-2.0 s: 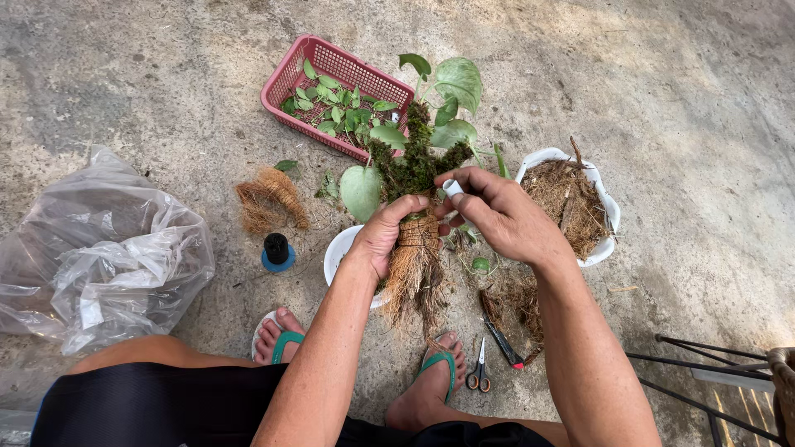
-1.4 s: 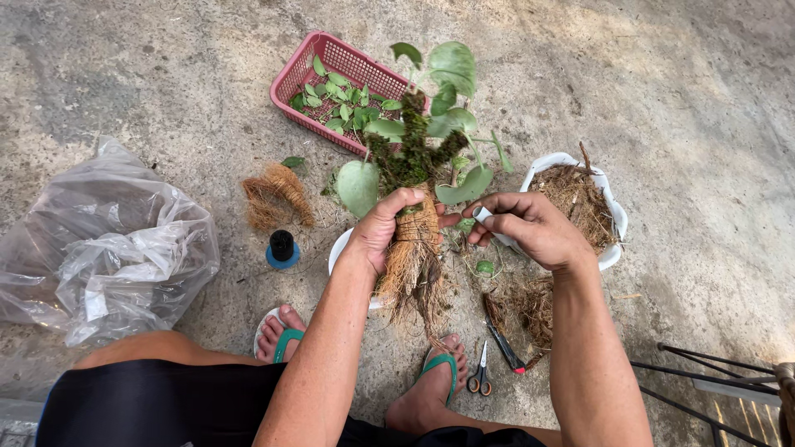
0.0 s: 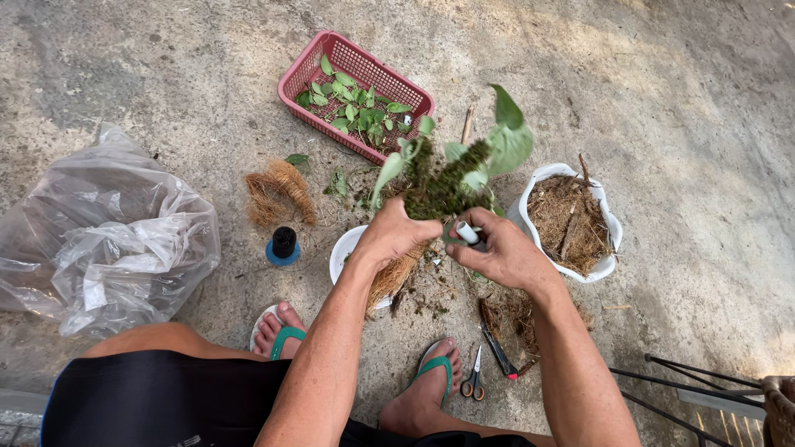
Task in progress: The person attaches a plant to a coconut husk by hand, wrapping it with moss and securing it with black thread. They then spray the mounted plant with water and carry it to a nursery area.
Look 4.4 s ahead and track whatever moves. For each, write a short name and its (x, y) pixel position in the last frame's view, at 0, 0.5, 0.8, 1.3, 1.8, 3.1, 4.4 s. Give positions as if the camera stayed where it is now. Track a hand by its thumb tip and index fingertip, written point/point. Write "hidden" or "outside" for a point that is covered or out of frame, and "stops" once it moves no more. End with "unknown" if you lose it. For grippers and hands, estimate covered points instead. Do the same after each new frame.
leafy plant on moss-covered coconut husk: (432, 199) (446, 225) (454, 237) (460, 254) (452, 257) (464, 231) (430, 168)
small white spool of black thread: (470, 235) (471, 240) (469, 273) (478, 218) (491, 209) hidden (469, 265)
left hand: (434, 234)/(430, 224) (446, 265)/(439, 229) (438, 274)/(419, 253) (439, 255)/(435, 242) (442, 256)/(432, 246) (433, 258)/(466, 211) (419, 195)/(399, 142)
right hand: (454, 252)/(454, 236) (462, 258)/(460, 247) (470, 290)/(472, 286) (484, 244)/(478, 235) (481, 227)/(477, 218) (494, 245)/(485, 240) (448, 256)/(474, 271)

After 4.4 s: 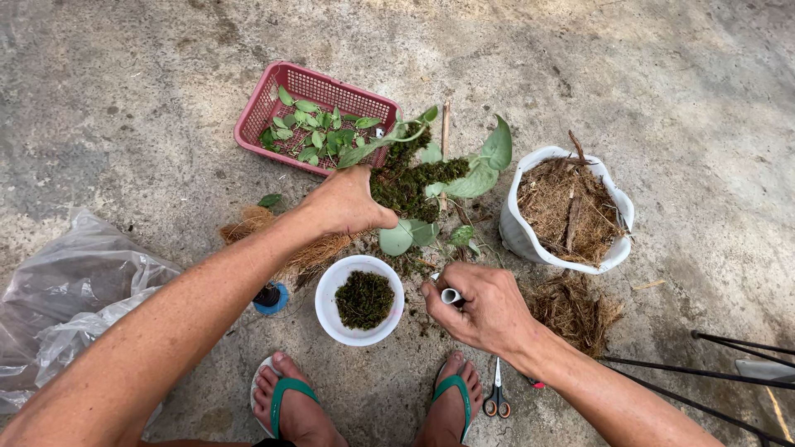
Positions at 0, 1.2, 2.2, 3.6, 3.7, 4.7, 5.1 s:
leafy plant on moss-covered coconut husk: (400, 192) (403, 264) (434, 284) (401, 198) (403, 210) (345, 246) (441, 295)
small white spool of black thread: (452, 297) (418, 314) (513, 226) (467, 302) (475, 297) (417, 298) (461, 231)
left hand: (391, 225)/(364, 170) (380, 260)/(375, 245) (406, 302)/(410, 264) (399, 236)/(384, 193) (406, 254)/(386, 166) (394, 276)/(394, 250) (420, 293)/(427, 278)
right hand: (427, 292)/(458, 303) (423, 321)/(429, 306) (489, 241)/(509, 243) (442, 290)/(467, 303) (451, 288)/(479, 300) (425, 299)/(423, 283) (445, 265)/(466, 250)

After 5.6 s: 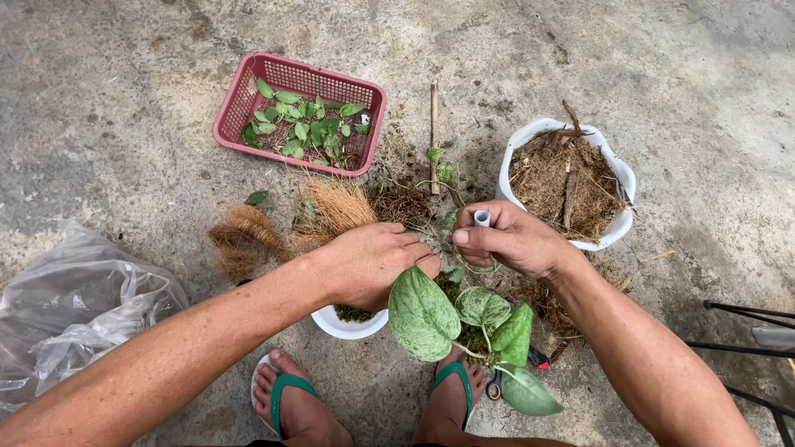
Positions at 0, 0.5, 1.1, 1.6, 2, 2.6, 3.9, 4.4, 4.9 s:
leafy plant on moss-covered coconut husk: (435, 288) (435, 283) (435, 289) (429, 218) (400, 193) (394, 209) (453, 289) (442, 292) (443, 288)
small white spool of black thread: (482, 220) (506, 212) (520, 205) (464, 263) (431, 297) (413, 341) (506, 207) (512, 220) (518, 199)
left hand: (411, 290)/(420, 270) (419, 269)/(417, 258) (415, 272)/(423, 260) (422, 269)/(413, 201) (408, 247)/(381, 180) (387, 258)/(361, 189) (416, 282)/(433, 267) (398, 282)/(416, 273) (397, 282)/(425, 271)
right hand: (457, 237)/(477, 249) (481, 228)/(493, 245) (487, 242)/(519, 231) (466, 232)/(453, 242) (413, 300)/(419, 304) (403, 335)/(422, 329) (480, 241)/(508, 233) (479, 251)/(504, 244) (484, 229)/(515, 222)

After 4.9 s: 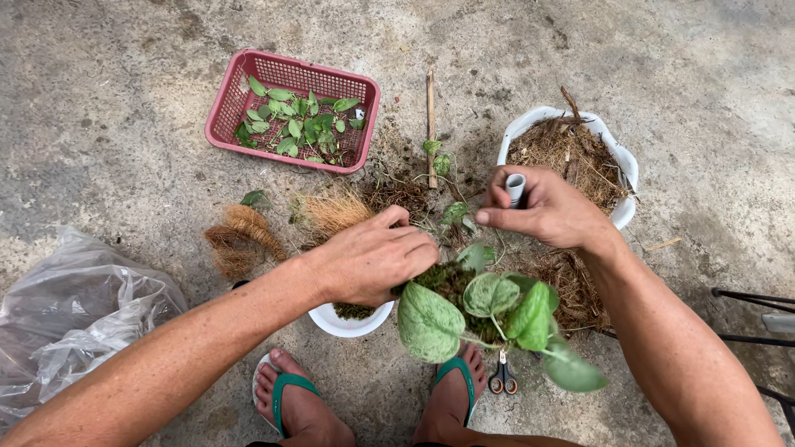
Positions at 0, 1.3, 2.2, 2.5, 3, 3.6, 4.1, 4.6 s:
leafy plant on moss-covered coconut husk: (441, 281) (419, 198) (425, 217) (424, 222) (393, 215) (399, 215) stops
small white spool of black thread: (515, 189) (453, 296) (446, 308) (466, 311) (493, 333) (528, 338) (514, 346) (520, 347)
left hand: (394, 276)/(421, 264) (421, 257)/(409, 195) (434, 259)/(432, 245) (431, 261)/(426, 243) (408, 247)/(397, 236) (414, 251)/(394, 234) (416, 244)/(404, 219) (415, 247)/(405, 225)
right hand: (480, 220)/(512, 212) (430, 292)/(443, 298) (429, 303)/(447, 318) (445, 303)/(452, 321) (503, 308)/(496, 327) (501, 325)/(515, 337) (488, 339)/(502, 350) (498, 335)/(507, 348)

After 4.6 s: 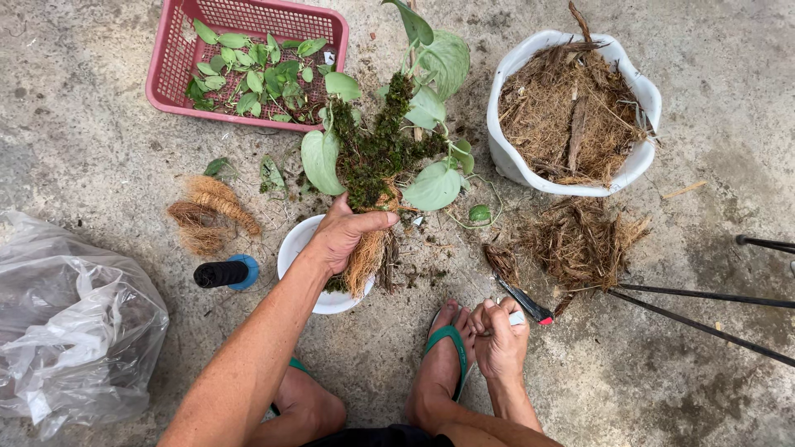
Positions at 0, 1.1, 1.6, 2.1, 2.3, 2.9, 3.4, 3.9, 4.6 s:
leafy plant on moss-covered coconut husk: (371, 174) (420, 197) (440, 229) (431, 239) (438, 245) (451, 259) (460, 207) (419, 157) (488, 208)
small white spool of black thread: (514, 319) (414, 384) (478, 224) (483, 139) (468, 214) (495, 151) (485, 197) (478, 228) hidden
left hand: (391, 220)/(381, 188) (376, 226)/(384, 190) (411, 235)/(422, 201) (381, 227)/(408, 204) (383, 221)/(416, 209) (401, 232)/(422, 225) (433, 269)/(424, 197) (425, 230)/(400, 176) (482, 283)/(450, 214)
right hand: (490, 306)/(501, 320) (406, 343)/(418, 344) (445, 210)/(462, 223) (445, 159)/(477, 160) (422, 196)/(462, 200) (458, 170)/(489, 170) (504, 199)/(513, 206) (454, 216)/(460, 233) (426, 195)/(420, 194)

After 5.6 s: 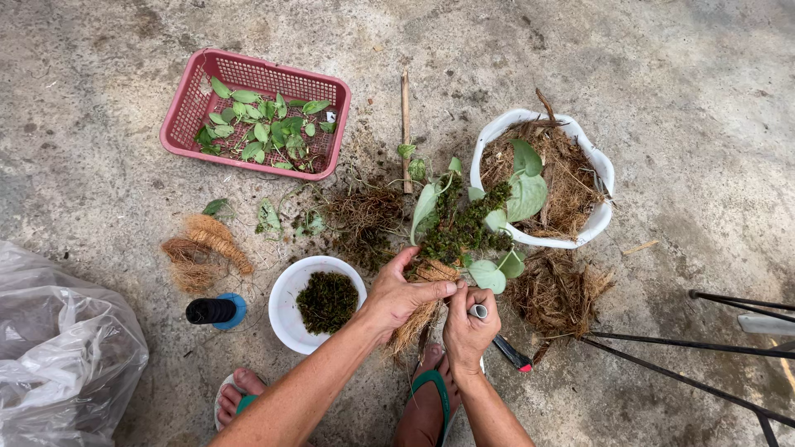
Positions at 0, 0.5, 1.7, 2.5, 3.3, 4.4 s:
leafy plant on moss-covered coconut husk: (450, 242) (430, 226) (429, 219) (441, 239) (449, 242) (453, 240)
left hand: (450, 288)/(416, 250) (434, 273)/(404, 238) (430, 263)/(399, 218) (437, 279)/(411, 228) (441, 285)/(432, 233) (433, 284)/(439, 240)
right hand: (462, 284)/(464, 307) (486, 299)/(480, 321) (429, 267)/(427, 265) (446, 279)/(441, 273) (448, 266)/(449, 257) (439, 271)/(439, 259)

